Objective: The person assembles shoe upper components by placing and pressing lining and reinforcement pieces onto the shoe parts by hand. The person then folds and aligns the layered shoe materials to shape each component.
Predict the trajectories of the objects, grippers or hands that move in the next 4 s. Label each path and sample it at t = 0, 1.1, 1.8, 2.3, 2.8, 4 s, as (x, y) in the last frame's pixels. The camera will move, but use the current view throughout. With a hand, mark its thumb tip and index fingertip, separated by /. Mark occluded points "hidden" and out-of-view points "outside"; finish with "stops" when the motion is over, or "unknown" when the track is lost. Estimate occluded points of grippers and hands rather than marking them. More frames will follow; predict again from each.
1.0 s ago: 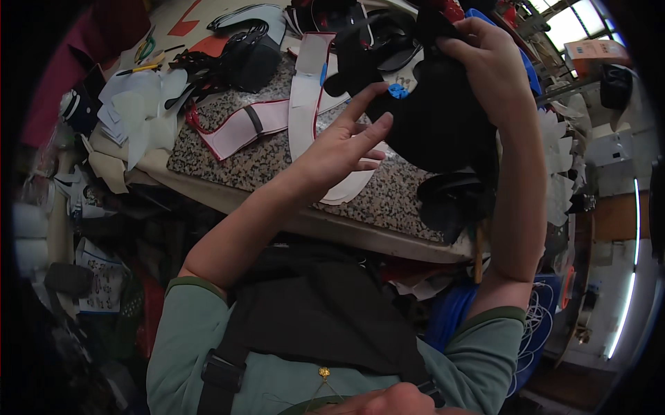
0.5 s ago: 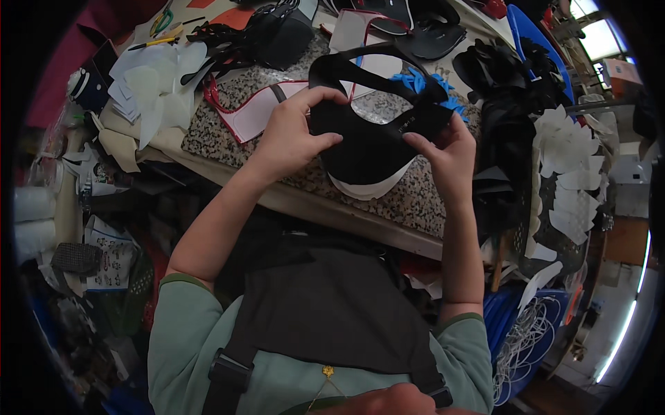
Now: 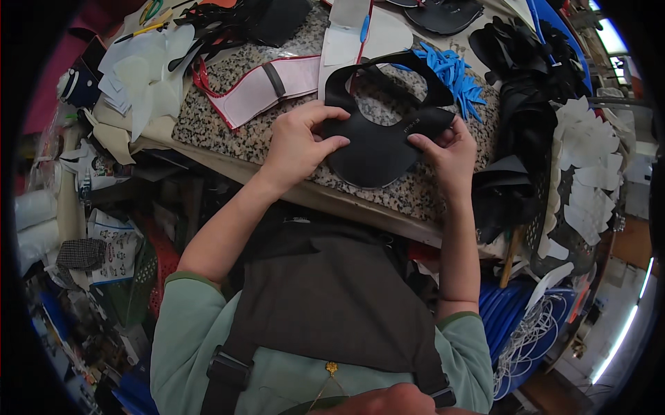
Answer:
black shoe upper piece: (374, 147) (345, 145) (333, 140) (373, 177) (367, 191) (354, 115)
white-lined shoe upper with red trim: (339, 52) (339, 52) (339, 52) (329, 84) (325, 79) (333, 116)
left hand: (342, 143)/(344, 119) (360, 223)/(379, 173) (415, 199)/(420, 135) (333, 204)/(345, 180) (341, 191)/(343, 153) (345, 103)/(345, 71)
right hand: (413, 136)/(427, 118) (415, 129)/(426, 116) (441, 126)/(440, 126) (369, 87)/(357, 69) (337, 90)/(340, 76) (363, 44)/(364, 38)

